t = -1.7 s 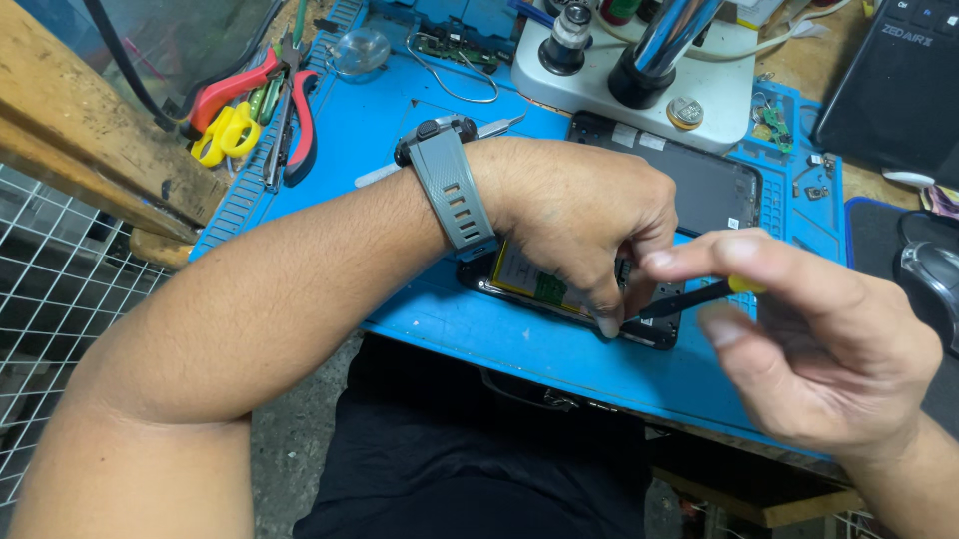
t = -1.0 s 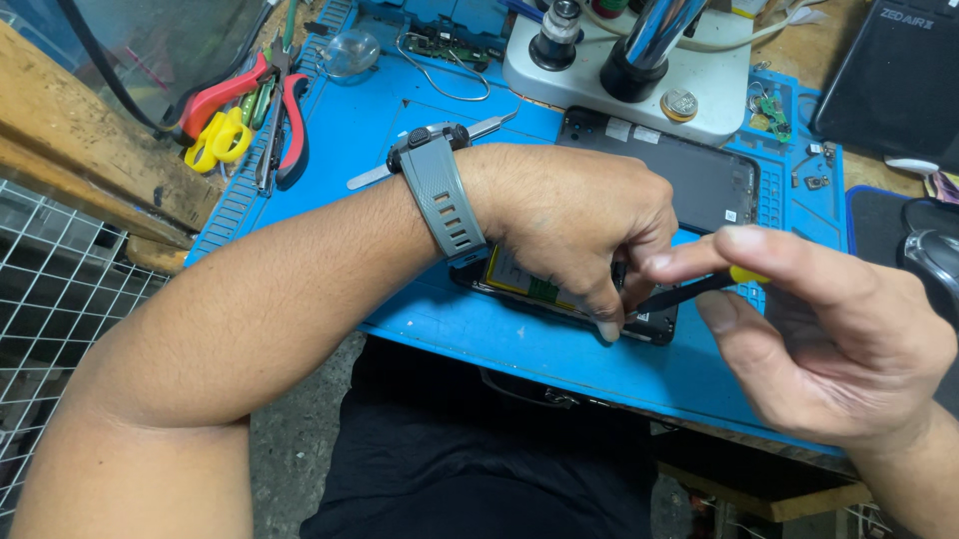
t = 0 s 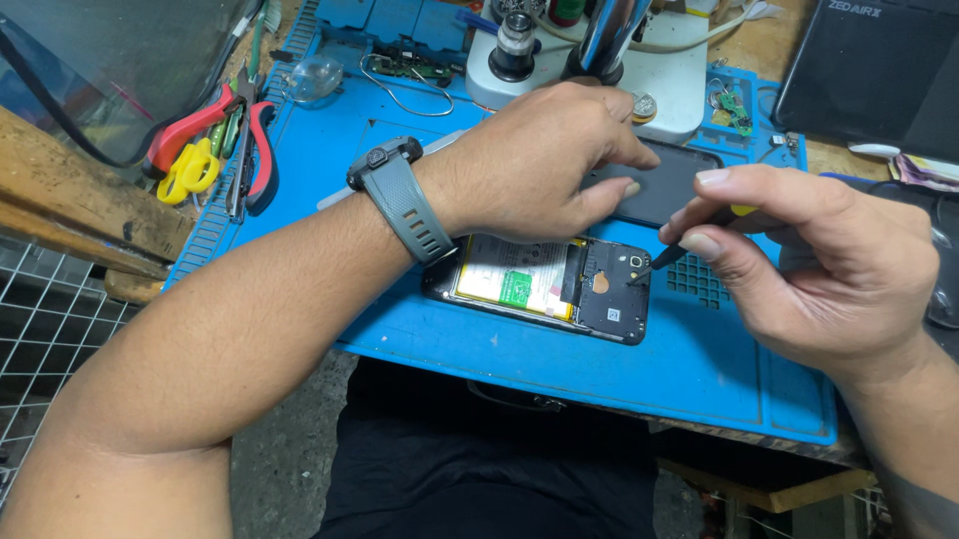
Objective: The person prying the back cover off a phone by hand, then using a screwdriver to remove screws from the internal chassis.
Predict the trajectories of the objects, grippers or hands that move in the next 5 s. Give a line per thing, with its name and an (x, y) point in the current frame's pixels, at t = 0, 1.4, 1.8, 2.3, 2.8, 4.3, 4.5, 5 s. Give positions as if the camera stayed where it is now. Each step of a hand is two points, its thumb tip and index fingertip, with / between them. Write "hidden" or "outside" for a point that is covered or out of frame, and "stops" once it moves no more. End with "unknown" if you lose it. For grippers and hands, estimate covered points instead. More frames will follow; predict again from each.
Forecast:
opened smartphone with exposed battery: (536, 283) (524, 297) (519, 295) (519, 288) (521, 289) (527, 263) (527, 263) (526, 275)
black screwdriver with yellow cap: (692, 240) (688, 268) (671, 278) (688, 252) (685, 252) (679, 271) (674, 275) (673, 279)
left hand: (624, 192)/(647, 163) (597, 331)/(592, 231) (595, 323)/(595, 227) (597, 329)/(583, 230) (633, 314)/(640, 290) (615, 174)/(637, 145) (623, 187)/(641, 164) (606, 250)/(626, 227)
right hand: (692, 233)/(709, 172) (682, 262)/(714, 213) (685, 255)/(692, 222) (725, 252)/(711, 201) (713, 246)/(705, 188) (689, 266)/(696, 209) (675, 272)/(693, 219) (707, 264)/(689, 241)

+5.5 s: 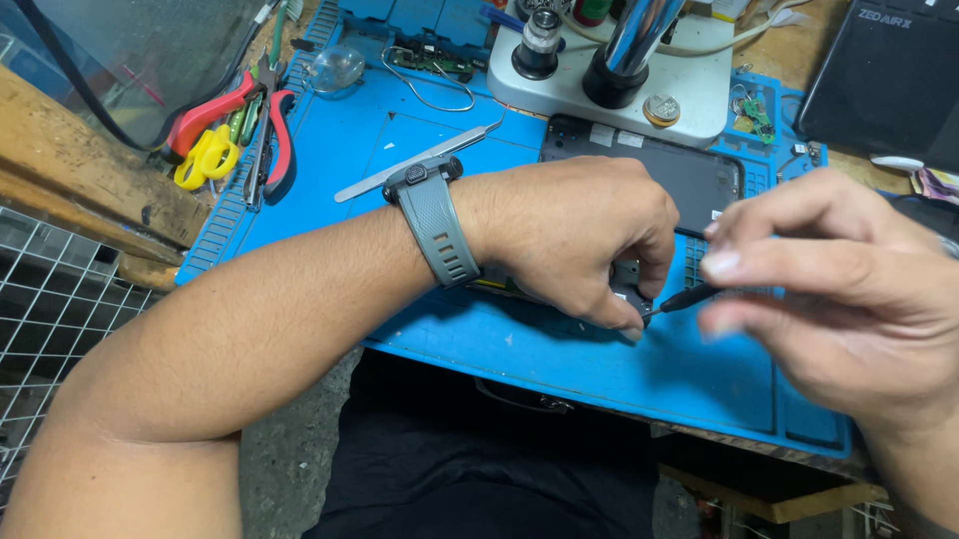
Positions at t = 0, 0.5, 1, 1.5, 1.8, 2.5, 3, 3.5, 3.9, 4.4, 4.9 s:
opened smartphone with exposed battery: (524, 293) (519, 295) (525, 298) (519, 292) (519, 292) (541, 264) (541, 264) (541, 264) (541, 264) (541, 264) (575, 268)
black screwdriver with yellow cap: (694, 295) (695, 294) (707, 290) (703, 295) (713, 276) (857, 197) (751, 250) (749, 262) (761, 313) stops
silver curved tweezers: (418, 160) (418, 160) (418, 160) (418, 160) (418, 160) (418, 160) (417, 157) (417, 154) (417, 154) (790, 208) (747, 227)
left hand: (628, 333)/(640, 296) (635, 335)/(643, 314) (630, 330)/(639, 316) (628, 328)/(632, 313) (633, 326)/(635, 310) (641, 186)/(636, 179) (470, 79)/(472, 74) (419, 184)/(392, 163) (390, 170)/(391, 143) (657, 219)/(670, 198) (577, 323)/(579, 214)
right hand: (711, 295)/(717, 242) (722, 283)/(730, 238) (717, 294)/(729, 241) (715, 301)/(721, 245) (725, 292)/(718, 227) (843, 192)/(902, 124) (693, 232)/(673, 203) (687, 246)/(673, 210) (688, 242)/(699, 194) (784, 245)/(749, 146) (840, 161)/(836, 136)

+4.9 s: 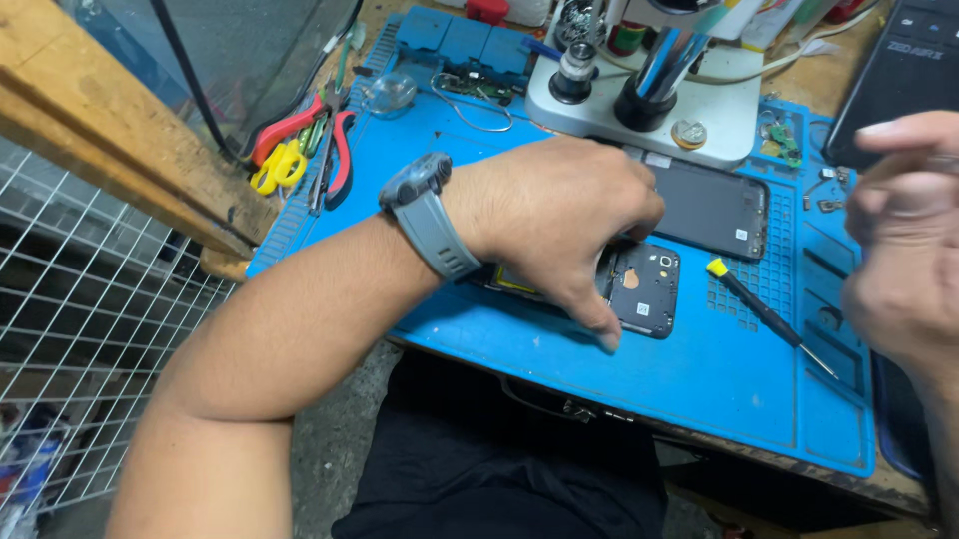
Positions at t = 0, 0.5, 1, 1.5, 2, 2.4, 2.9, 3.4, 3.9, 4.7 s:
opened smartphone with exposed battery: (602, 279) (589, 278) (574, 288) (575, 288) (573, 285) (570, 279) (570, 279) (576, 276) (589, 275) (644, 180)
silver curved tweezers: (769, 245) (742, 258) (748, 262) (732, 269) (733, 267) (770, 240) (793, 221) (792, 216) (820, 200) (813, 186)
black motherboard cover plate: (644, 287) (644, 287) (644, 287) (644, 287) (649, 286) (668, 224) (656, 200) stops
left hand: (603, 332)/(608, 230) (598, 339)/(602, 232) (613, 332)/(610, 233) (608, 339)/(613, 240) (609, 331)/(604, 238) (633, 275)/(636, 182) (641, 214)/(689, 85) (561, 315)/(582, 231) (585, 307)/(588, 234) (635, 217)/(609, 201)
right hand: (868, 187)/(864, 163) (734, 269)/(716, 231) (727, 284)/(734, 252) (719, 288)/(729, 262) (718, 289)/(730, 261) (762, 251)/(769, 225) (769, 229)/(782, 205) (770, 221)/(781, 195) (791, 203)/(809, 180) (795, 191)/(810, 181)

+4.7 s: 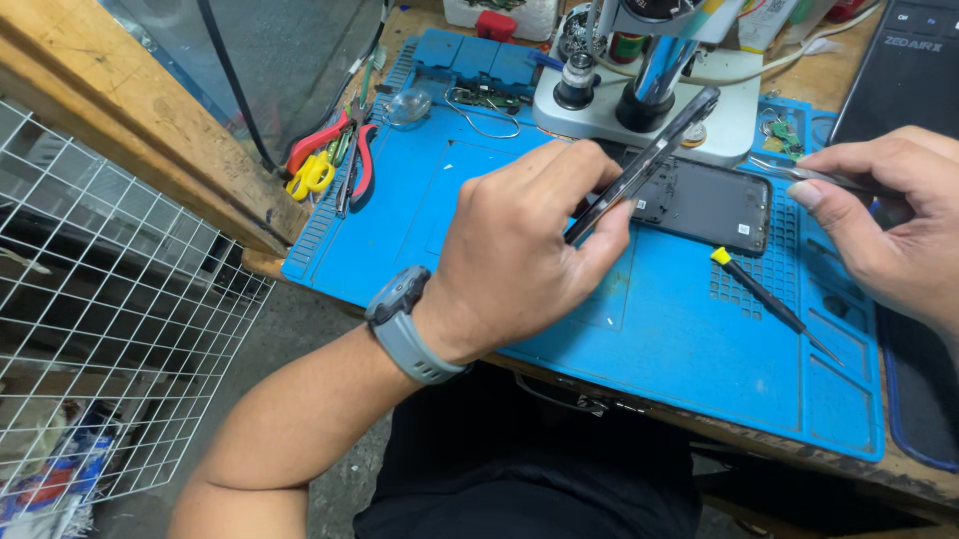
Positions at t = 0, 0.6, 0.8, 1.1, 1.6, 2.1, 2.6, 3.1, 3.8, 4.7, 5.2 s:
opened smartphone with exposed battery: (637, 171) (619, 188) (568, 221) (557, 241) (522, 276) (524, 286) (523, 287) (574, 295) stops
black screwdriver with yellow cap: (773, 302) (773, 302) (773, 302) (773, 302) (773, 302) (773, 302) (766, 299) (755, 235) (639, 182) (590, 176) (580, 179)
silver curved tweezers: (817, 177) (827, 181) (811, 187) (785, 202) (770, 214) (833, 275) (841, 267) (853, 255) hidden hidden hidden
left hand: (628, 205)/(603, 189) (608, 211)/(577, 125) (562, 220)/(547, 147) (542, 247)/(529, 166) (492, 317)/(477, 184) (495, 328)/(450, 206) (503, 350)/(548, 212) (573, 362)/(585, 254) (657, 190)/(663, 181) (662, 208)/(669, 190) (641, 225)/(654, 223)
right hand: (798, 182)/(814, 172) (799, 185)/(811, 169) (787, 189)/(796, 171) (767, 208)/(774, 185) (751, 227)/(760, 207) (815, 287)/(812, 277) (758, 317)/(790, 301) (785, 243)/(788, 221) (735, 232)/(772, 151) (716, 253)/(749, 183) (721, 261)/(736, 202)

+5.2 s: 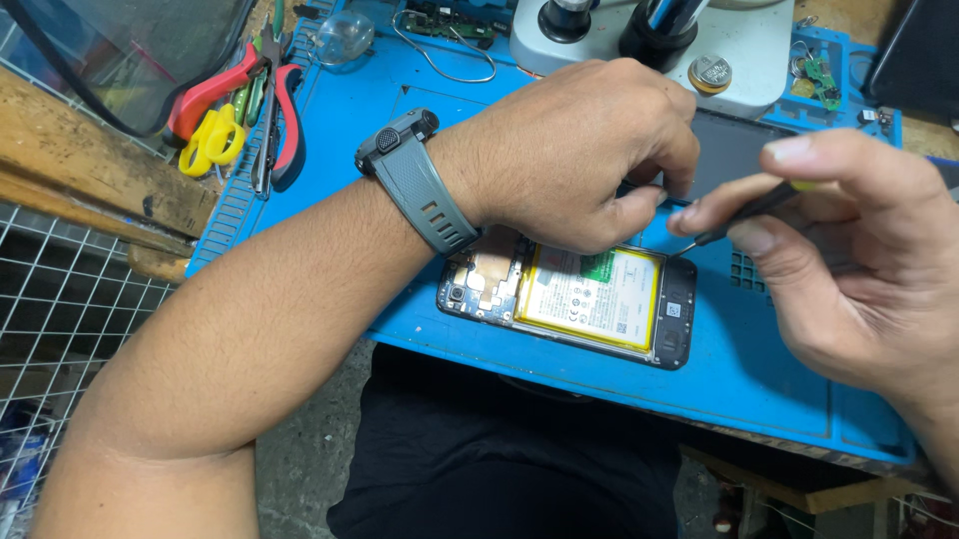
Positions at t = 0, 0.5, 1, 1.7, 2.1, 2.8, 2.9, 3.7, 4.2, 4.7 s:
black screwdriver with yellow cap: (742, 219) (744, 221) (758, 224) (761, 220) (762, 217) (769, 210) (765, 205) (779, 232) (776, 229) (761, 237)
left hand: (650, 192)/(664, 189) (651, 234)/(667, 231) (651, 268)/(669, 258) (674, 285)/(672, 260) (675, 278)/(674, 259) (687, 273)/(674, 258) (686, 271)/(672, 256) (672, 163)/(684, 158) (686, 184)/(684, 180) (675, 277)/(695, 247)
right hand: (749, 238)/(782, 166) (786, 209)/(819, 148) (757, 230)/(813, 147) (755, 235)/(802, 147) (760, 237)/(805, 152) (764, 225)/(807, 136) (764, 220)/(808, 135) (789, 227)/(816, 157) (747, 251)/(799, 169) (775, 232)/(783, 177)

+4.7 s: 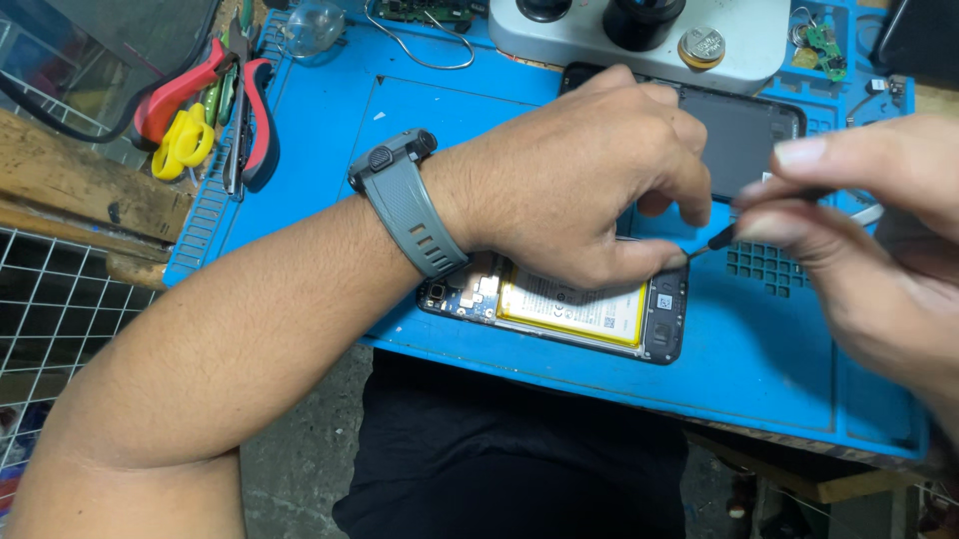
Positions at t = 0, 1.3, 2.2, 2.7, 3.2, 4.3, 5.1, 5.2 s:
black screwdriver with yellow cap: (754, 222) (790, 193) (740, 243) (736, 241) (737, 248) (752, 241) (766, 260) (746, 269)
left hand: (667, 266)/(688, 234) (685, 275)/(673, 255) (678, 160)/(663, 146) (651, 235)/(654, 214) (638, 285)/(661, 278) (660, 305)/(657, 291) (664, 162)/(668, 156) (658, 149)/(675, 135)
right hand: (772, 216)/(778, 156) (808, 197)/(842, 116) (729, 254)/(762, 159) (754, 237)/(775, 166) (769, 257)/(798, 160) (757, 262)/(797, 166) (804, 251)/(801, 175) (771, 265)/(783, 183)

